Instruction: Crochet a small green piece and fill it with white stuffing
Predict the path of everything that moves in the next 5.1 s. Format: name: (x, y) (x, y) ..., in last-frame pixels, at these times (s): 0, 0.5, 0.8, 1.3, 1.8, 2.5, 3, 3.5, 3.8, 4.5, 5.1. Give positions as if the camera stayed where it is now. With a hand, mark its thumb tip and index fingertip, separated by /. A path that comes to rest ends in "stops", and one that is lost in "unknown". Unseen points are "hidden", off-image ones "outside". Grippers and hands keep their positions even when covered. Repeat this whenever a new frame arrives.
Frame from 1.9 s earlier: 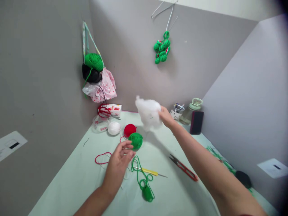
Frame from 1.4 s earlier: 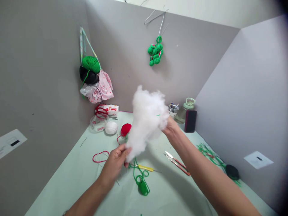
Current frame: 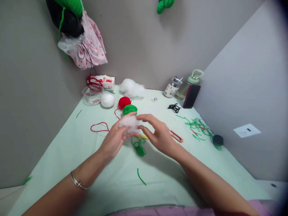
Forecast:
handful of white stuffing: (130, 124) (126, 128) (124, 133) (136, 139) (130, 137) (131, 136) (132, 137) (133, 137) (134, 137) (135, 132) (142, 134)
small green crochet piece: (140, 150) (141, 148) (145, 138) (145, 137) (137, 129) (138, 130) (139, 133) (140, 133) (140, 133) (146, 130) (151, 128)
left hand: (134, 125)/(136, 118) (131, 124)/(129, 128) (135, 124)/(130, 129) (144, 139)/(144, 132) (137, 128)/(136, 128) (138, 131)/(139, 129) (139, 132)/(138, 131) (139, 133)/(138, 133) (141, 133)/(139, 130) (137, 128)/(135, 124) (143, 133)/(144, 133)
right hand: (142, 126)/(138, 123) (141, 152)/(138, 148) (151, 140)/(144, 137) (146, 135)/(145, 132) (145, 136)/(144, 138) (150, 131)/(150, 132) (142, 138)/(143, 143) (144, 134)/(146, 134) (139, 137)/(145, 144) (145, 131)/(152, 141) (145, 137)/(147, 137)

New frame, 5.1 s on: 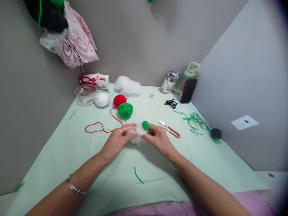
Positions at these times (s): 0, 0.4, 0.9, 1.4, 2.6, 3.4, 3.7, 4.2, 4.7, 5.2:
handful of white stuffing: (137, 133) (144, 124) (153, 122) (152, 124) (135, 135) (135, 142) (134, 140) (133, 137) (138, 142) (137, 147)
small wisp of white stuffing: hidden (122, 120) (110, 78) (115, 76) stops
small green crochet piece: (146, 125) (159, 117) (164, 114) (165, 116) (143, 131) (139, 131) (143, 130) (139, 134) (144, 130) (139, 133)
left hand: (138, 132)/(139, 131) (117, 113)/(117, 114) (106, 80)/(103, 79) (150, 119)/(146, 114) (139, 134)/(141, 132) (138, 134)/(134, 131) (138, 124)/(138, 132) (139, 135)/(133, 134) (141, 130)/(139, 134) (140, 135)/(134, 134)
right hand: (140, 135)/(142, 135) (153, 123)/(161, 128) (159, 119)/(166, 125) (157, 122)/(164, 129) (143, 136)/(148, 143) (140, 138)/(145, 143) (143, 137)/(150, 142) (140, 143)/(145, 145) (141, 136)/(151, 141) (142, 140)/(145, 144)

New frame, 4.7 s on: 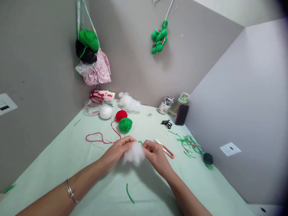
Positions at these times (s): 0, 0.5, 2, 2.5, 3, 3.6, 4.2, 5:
handful of white stuffing: (134, 154) (132, 159) (132, 158) (130, 157) (132, 158) (130, 159) (131, 161) (131, 157)
small green crochet piece: (140, 143) (136, 146) (135, 144) (133, 143) (136, 144) (135, 148) stops
left hand: (138, 142)/(136, 146) (137, 148)/(131, 147) (138, 147)/(130, 145) (136, 143)/(128, 144) (139, 145)/(131, 146) (138, 148)/(130, 149) (137, 150)/(129, 149) (138, 146)/(131, 150)
right hand: (138, 149)/(145, 155) (138, 153)/(140, 157) (139, 150)/(140, 156) (143, 145)/(146, 152) (137, 149)/(144, 157) (136, 155)/(141, 159) (136, 157)/(142, 162) (138, 153)/(142, 156)

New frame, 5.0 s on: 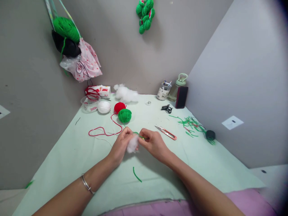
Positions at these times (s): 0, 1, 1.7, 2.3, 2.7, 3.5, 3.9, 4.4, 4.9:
handful of white stuffing: (133, 144) (133, 144) (135, 147) (136, 143) (134, 145) (135, 141) (134, 142) (138, 140) (137, 146)
left hand: (138, 133)/(132, 138) (138, 132)/(129, 136) (138, 136)/(129, 137) (141, 135)/(132, 133) (137, 135)/(135, 133) (139, 133)/(134, 132) (139, 135)/(132, 132) (136, 132)/(135, 133) (139, 137)/(133, 135)
right hand: (140, 140)/(144, 142) (138, 135)/(140, 134) (139, 141)/(140, 144) (139, 136)/(142, 142) (138, 142)/(144, 142) (139, 140)/(145, 141) (138, 139)/(141, 142) (140, 138)/(146, 140) (138, 140)/(144, 143)

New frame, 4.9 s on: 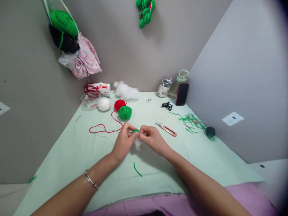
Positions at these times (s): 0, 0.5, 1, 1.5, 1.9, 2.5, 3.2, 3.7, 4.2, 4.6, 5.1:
handful of white stuffing: (138, 142) (134, 142) (140, 137) (134, 138) (134, 138) (136, 136) (136, 135) (136, 135) (132, 138) (137, 133) (133, 135)
right hand: (138, 136)/(144, 139) (140, 140)/(142, 140) (139, 130)/(147, 136) (137, 137)/(143, 139) (136, 136)/(140, 139) (137, 134)/(140, 138) (137, 131)/(145, 139) (137, 131)/(144, 137) (135, 140)/(137, 142) (137, 131)/(142, 137) (136, 136)/(141, 140)

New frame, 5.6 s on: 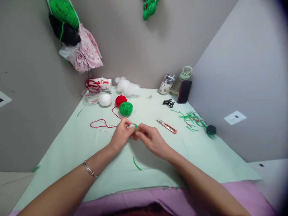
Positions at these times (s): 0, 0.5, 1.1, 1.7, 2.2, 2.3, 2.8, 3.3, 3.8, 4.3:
left hand: (138, 127)/(131, 125) (140, 127)/(134, 124) (135, 128)/(130, 125) (135, 129)/(135, 129) (140, 127)/(139, 126) (138, 129)/(137, 125) (139, 127)/(137, 124) (136, 129)/(133, 124) (136, 127)/(132, 123) (139, 125)/(136, 123)
right hand: (137, 133)/(137, 138) (140, 128)/(143, 133) (137, 132)/(137, 137) (137, 132)/(140, 135) (137, 128)/(139, 136) (136, 131)/(137, 138) (135, 126)/(142, 134) (135, 134)/(136, 139) (139, 127)/(142, 125) (137, 127)/(143, 135)

